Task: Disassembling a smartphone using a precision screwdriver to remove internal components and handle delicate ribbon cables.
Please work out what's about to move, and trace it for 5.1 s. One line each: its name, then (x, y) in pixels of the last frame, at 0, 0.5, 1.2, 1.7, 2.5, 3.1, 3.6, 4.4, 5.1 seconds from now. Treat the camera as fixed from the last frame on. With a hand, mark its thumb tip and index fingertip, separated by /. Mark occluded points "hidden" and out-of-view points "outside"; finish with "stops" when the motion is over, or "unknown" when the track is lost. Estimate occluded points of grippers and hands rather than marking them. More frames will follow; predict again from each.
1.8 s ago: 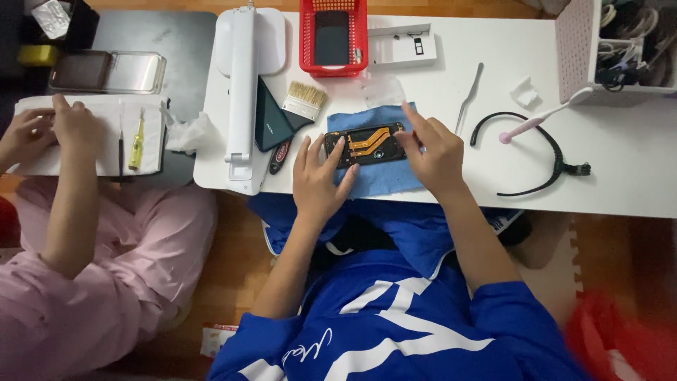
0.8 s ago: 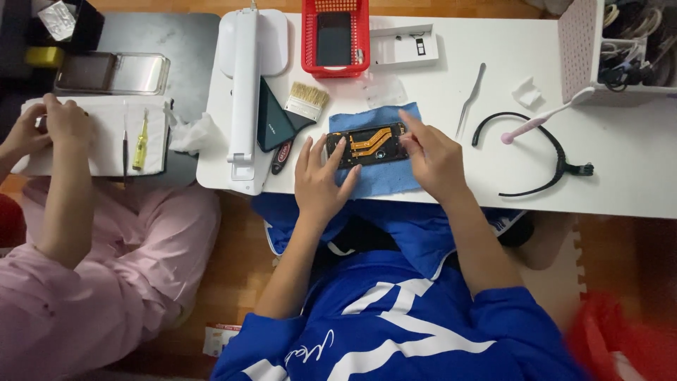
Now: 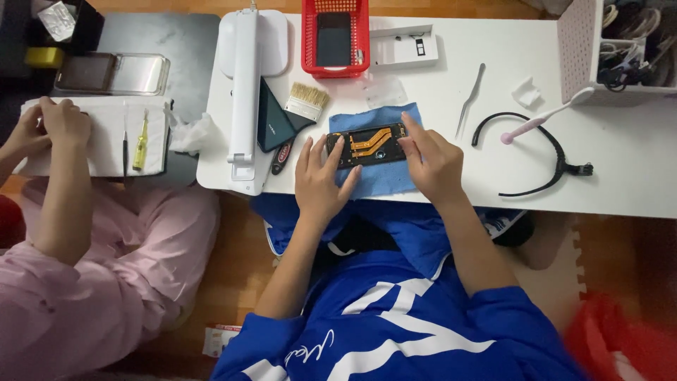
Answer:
red precision screwdriver: (399, 109) (394, 90) (402, 90) (390, 105) (387, 108) (391, 108) (389, 108) (413, 109) (424, 122)
left hand: (359, 168)/(342, 138) (357, 167)/(341, 140) (358, 168)/(340, 139) (372, 137)/(364, 121) (367, 133)/(363, 126) (364, 134)/(360, 130) (364, 131)/(361, 130) (373, 140)/(358, 120) (368, 162)/(340, 128)
right hand: (404, 137)/(404, 114) (392, 79)/(398, 73) (405, 79)/(410, 70) (402, 86)/(404, 82) (399, 88)/(401, 85) (400, 87)/(403, 84) (400, 89)/(402, 87) (421, 87)/(418, 82) (432, 102)/(426, 96)

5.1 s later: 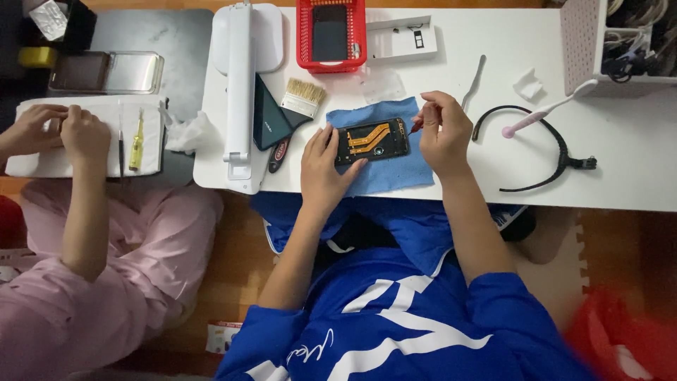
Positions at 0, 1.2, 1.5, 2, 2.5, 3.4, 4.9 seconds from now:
red precision screwdriver: (420, 121) (414, 129) (412, 128) (412, 124) (413, 119) (425, 125) (417, 105)
left hand: (364, 162)/(336, 127) (366, 163)/(339, 131) (365, 164)/(338, 133) (365, 165)/(340, 132) (365, 164)/(339, 133) (366, 81)/(362, 81) (366, 88)/(362, 83)
right hand: (429, 101)/(422, 94) (397, 119)/(402, 93) (399, 122)/(400, 95) (412, 114)/(415, 78) (407, 115)/(410, 85) (425, 118)/(429, 86) (416, 94)/(426, 68)

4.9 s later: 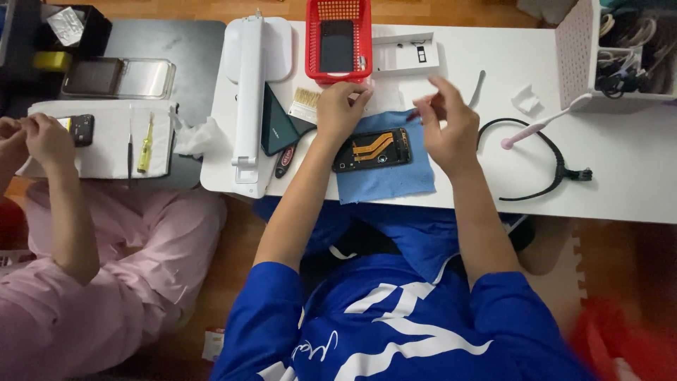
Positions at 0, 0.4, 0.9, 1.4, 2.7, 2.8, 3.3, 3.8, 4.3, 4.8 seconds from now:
red precision screwdriver: (419, 111) (388, 94) (395, 91) (391, 92) (435, 121) (439, 119) (447, 113) (451, 112) (452, 110) (445, 112)
left hand: (368, 95)/(364, 90) (367, 97)/(363, 92) (367, 97)/(363, 95) (368, 97)/(364, 94) (361, 117)/(352, 97) (356, 132)/(345, 110) (357, 174)/(339, 127) (354, 175)/(336, 125) (355, 173)/(331, 120) (356, 170)/(331, 121)
right hand: (417, 100)/(428, 76) (385, 89)/(392, 75) (392, 87)/(402, 66) (388, 86)/(398, 69) (441, 110)/(450, 92) (448, 108)/(457, 90) (458, 102)/(467, 86) (465, 101)/(475, 86) (467, 98)/(478, 90) (454, 99)/(468, 94)

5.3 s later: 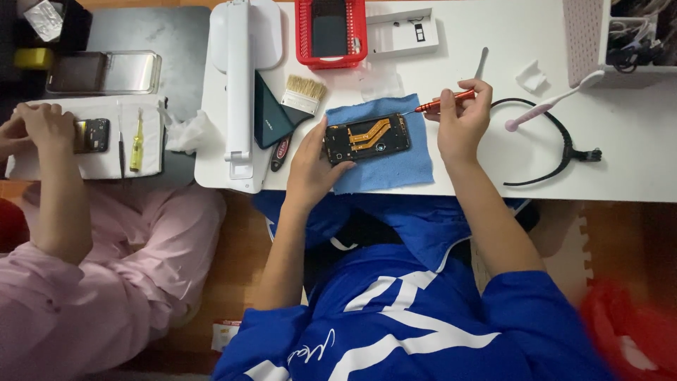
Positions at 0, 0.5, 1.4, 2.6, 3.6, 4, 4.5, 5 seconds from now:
red precision screwdriver: (441, 103) (437, 104) (438, 106) (438, 107) (438, 108) (401, 124) (377, 132) (384, 133)
left hand: (352, 165)/(324, 113) (353, 165)/(326, 114) (354, 165)/(332, 117) (353, 167)/(334, 121) (352, 172)/(328, 121) (352, 170)/(315, 117) (354, 176)/(286, 121) (352, 178)/(289, 120)
right hand: (449, 88)/(463, 82) (445, 90)/(457, 84) (444, 91)/(456, 85) (446, 92)/(457, 86) (443, 97)/(456, 85) (404, 111)/(417, 103) (381, 120)/(392, 110) (391, 120)/(404, 110)

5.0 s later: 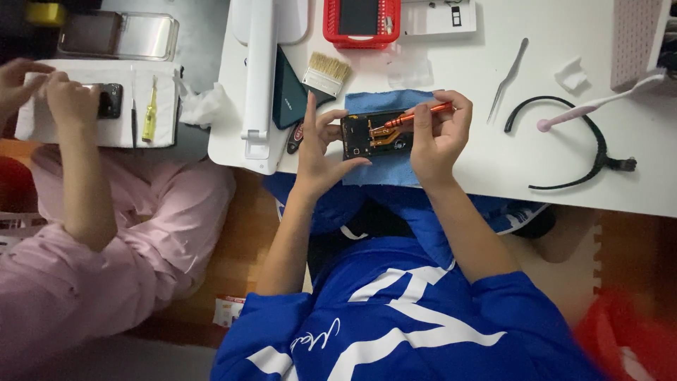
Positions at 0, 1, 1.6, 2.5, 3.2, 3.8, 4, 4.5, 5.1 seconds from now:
opened black smartphone with orange ribbon cables: (385, 134) (386, 135) (385, 136) (376, 176) (384, 196) (380, 190) (378, 186) (377, 174) (383, 151)
red precision screwdriver: (411, 117) (430, 112) (435, 111) (484, 121) stops
left hand: (368, 161)/(306, 94) (365, 160)/(321, 94) (362, 156)/(325, 94) (317, 187)/(302, 141) (316, 199)/(304, 150) (313, 193)/(303, 146) (311, 192)/(301, 145) (312, 186)/(298, 141) (320, 171)/(307, 134)
right hand: (421, 103)/(437, 93) (440, 95)/(452, 89) (446, 94)/(459, 88) (510, 108)/(519, 104) (507, 108)/(514, 105) stops

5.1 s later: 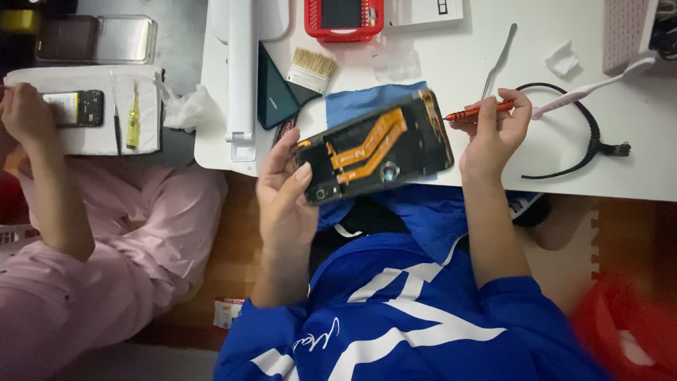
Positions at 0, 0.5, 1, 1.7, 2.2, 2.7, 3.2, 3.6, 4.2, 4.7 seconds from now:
opened black smartphone with orange ribbon cables: (372, 148) (364, 141) (370, 156) (369, 157) (366, 156) (363, 155) (364, 153) (367, 116) (404, 118) (407, 119)
red precision screwdriver: (474, 112) (473, 112) (473, 111) (473, 112) (473, 114) (471, 115) (472, 114) (489, 112) (465, 119) (418, 127)
left hand: (307, 171)/(293, 133) (396, 201)/(372, 153) (394, 207)/(373, 160) (345, 198)/(360, 152) (339, 207)/(357, 154) (343, 213)/(359, 159) (350, 201)/(364, 157) (365, 142)/(370, 126) (385, 129)/(375, 123) (363, 145)/(365, 137)
right hand: (496, 96)/(505, 89) (497, 97)/(505, 90) (494, 95)/(504, 89) (494, 97)/(503, 89) (495, 98)/(504, 91) (495, 99)/(503, 93) (495, 99)/(504, 90) (517, 98)/(526, 94) (483, 102)/(497, 92) (417, 121)/(424, 103)

